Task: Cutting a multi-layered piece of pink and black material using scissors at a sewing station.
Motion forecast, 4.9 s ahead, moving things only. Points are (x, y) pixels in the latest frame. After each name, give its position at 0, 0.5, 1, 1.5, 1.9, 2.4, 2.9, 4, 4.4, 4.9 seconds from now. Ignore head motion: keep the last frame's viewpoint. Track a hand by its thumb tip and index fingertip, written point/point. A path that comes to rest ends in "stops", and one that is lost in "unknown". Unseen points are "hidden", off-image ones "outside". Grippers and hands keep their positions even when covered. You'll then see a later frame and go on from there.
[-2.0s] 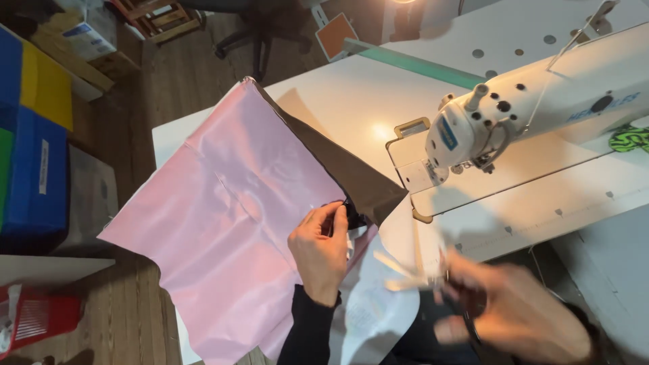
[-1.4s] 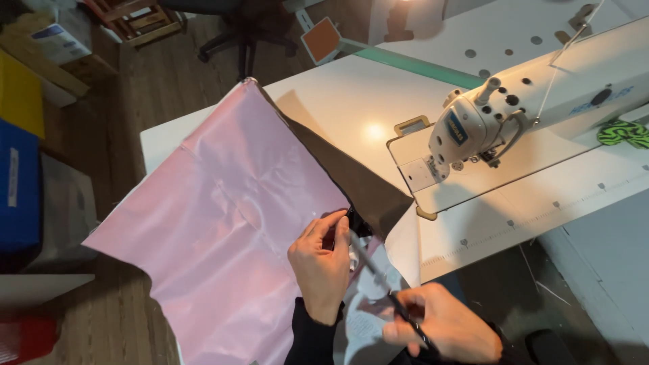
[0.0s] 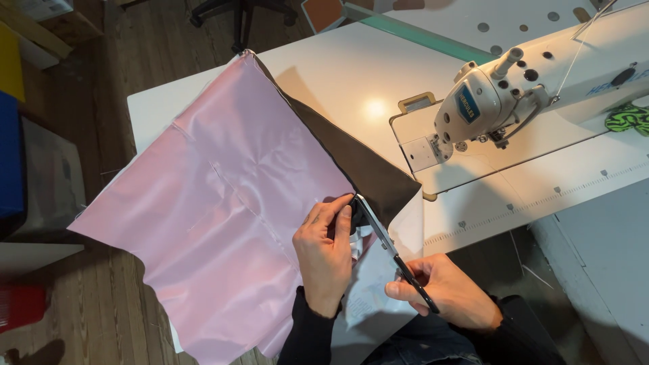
black-handled scissors: (391, 250) (391, 248) (430, 207) (411, 177) (396, 163) (391, 273) (384, 246) (392, 158) (373, 177) (371, 173)
layered pink and black fabric piece: (248, 205) (249, 206) (254, 211) (270, 216) (272, 211) (259, 212) (260, 208) (262, 207) (256, 215) (263, 215)
left hand: (346, 206)/(350, 195) (347, 208)/(351, 198) (348, 215)/(351, 206) (323, 245)/(324, 237) (363, 211)/(345, 202) (344, 208)/(343, 199) (342, 209)/(340, 196) (332, 223)/(333, 216) (337, 210)/(336, 202) (342, 215)/(338, 207)
right hand: (388, 288)/(404, 300) (385, 289)/(401, 301) (394, 251)/(412, 232) (401, 202)/(409, 192) (388, 193)/(388, 176) (403, 319)/(415, 329) (387, 282)/(407, 294) (395, 184)/(395, 168) (347, 216)/(358, 187) (371, 200)/(374, 182)

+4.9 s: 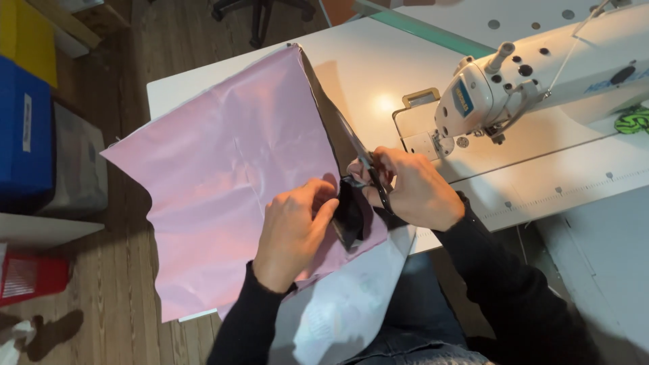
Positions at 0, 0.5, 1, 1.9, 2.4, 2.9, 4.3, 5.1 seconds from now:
black-handled scissors: (366, 162) (376, 147) (413, 252) (341, 149) (419, 203) (402, 235) (411, 226) (341, 162)
layered pink and black fabric piece: (260, 193) (249, 198) (247, 181) (244, 187) (245, 183) (247, 182) (252, 185) (251, 193)
left hand: (334, 198)/(330, 190) (331, 192)/(333, 185) (332, 170)/(333, 163) (322, 178)/(322, 170) (325, 180)/(327, 174) (331, 179)/(335, 173) (332, 193)/(340, 181) (331, 192)/(334, 183)
right hand: (364, 188)/(369, 171) (371, 176)/(367, 161) (413, 302)/(415, 273) (347, 168)/(352, 150) (414, 253)/(418, 227) (402, 278)/(422, 282) (414, 274)/(447, 268) (353, 182)/(362, 169)

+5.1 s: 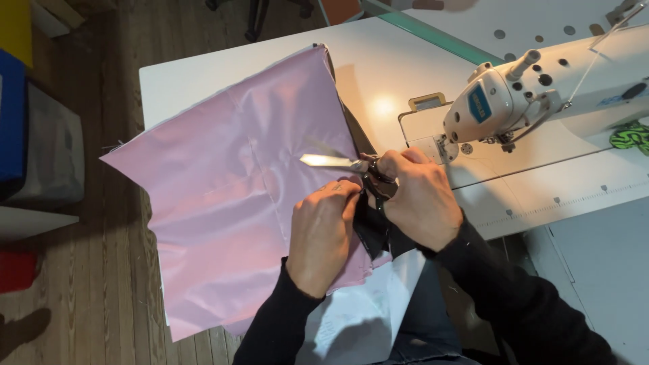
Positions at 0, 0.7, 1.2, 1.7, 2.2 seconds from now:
black-handled scissors: (362, 165) (376, 163) (425, 263) (433, 243) (432, 243)
right hand: (374, 186)/(384, 174) (375, 199)/(390, 182) (433, 315)/(473, 314) (428, 283)/(459, 296) (430, 281)/(475, 295)

